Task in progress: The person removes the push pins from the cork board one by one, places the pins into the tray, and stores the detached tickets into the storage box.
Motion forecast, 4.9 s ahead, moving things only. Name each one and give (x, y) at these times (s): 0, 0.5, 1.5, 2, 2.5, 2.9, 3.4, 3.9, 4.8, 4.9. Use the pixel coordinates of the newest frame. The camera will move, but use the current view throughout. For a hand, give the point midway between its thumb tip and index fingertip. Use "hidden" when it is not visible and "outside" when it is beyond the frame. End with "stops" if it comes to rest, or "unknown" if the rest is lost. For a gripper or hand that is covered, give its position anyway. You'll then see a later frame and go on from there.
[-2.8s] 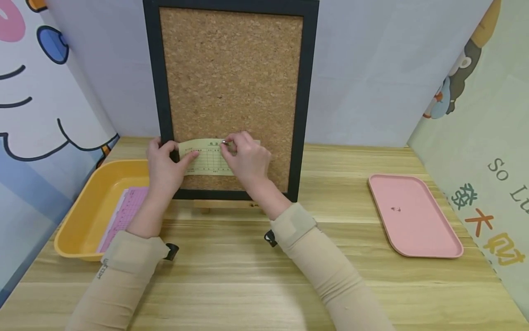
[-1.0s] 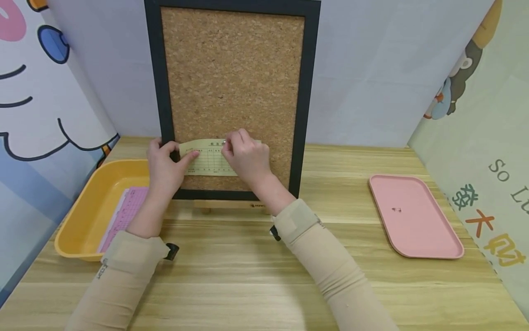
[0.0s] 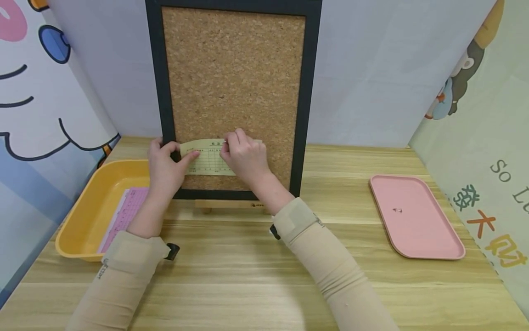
yellow paper ticket: (220, 157) (221, 157) (219, 158) (219, 158) (220, 158) (219, 158) (218, 156) (212, 153) (205, 150) (202, 149)
small metal push pin: hidden hidden (225, 142) (225, 142) (225, 142) (225, 142) (229, 143) (241, 138) (282, 128) (288, 128)
left hand: (193, 154) (192, 153) (192, 153) (192, 153) (193, 153) (192, 153) (190, 153) (182, 151) (176, 148) (173, 147)
right hand: (228, 142) (230, 141) (228, 143) (228, 143) (228, 143) (228, 143) (230, 144) (240, 143) (282, 132) (287, 132)

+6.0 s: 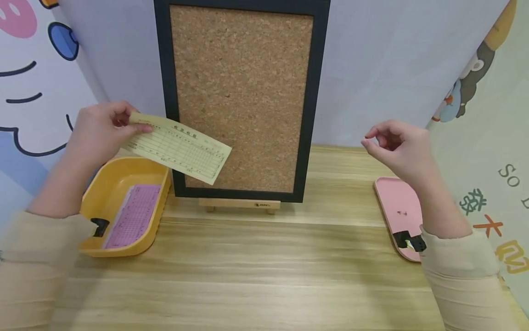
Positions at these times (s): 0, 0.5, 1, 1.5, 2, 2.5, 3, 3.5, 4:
yellow paper ticket: (179, 147) (164, 155) (145, 162) (131, 170) (118, 181) (120, 197) (128, 206) (131, 209) (132, 210)
small metal push pin: (365, 139) (390, 147) (406, 160) (408, 173) (409, 183) (405, 196) (402, 205) (399, 207) (399, 209)
left hand: (149, 129) (144, 130) (133, 133) (129, 140) (123, 154) (129, 170) (139, 181) (141, 184) (144, 185)
right hand: (358, 144) (382, 152) (396, 165) (398, 176) (398, 186) (394, 196) (391, 204) stops

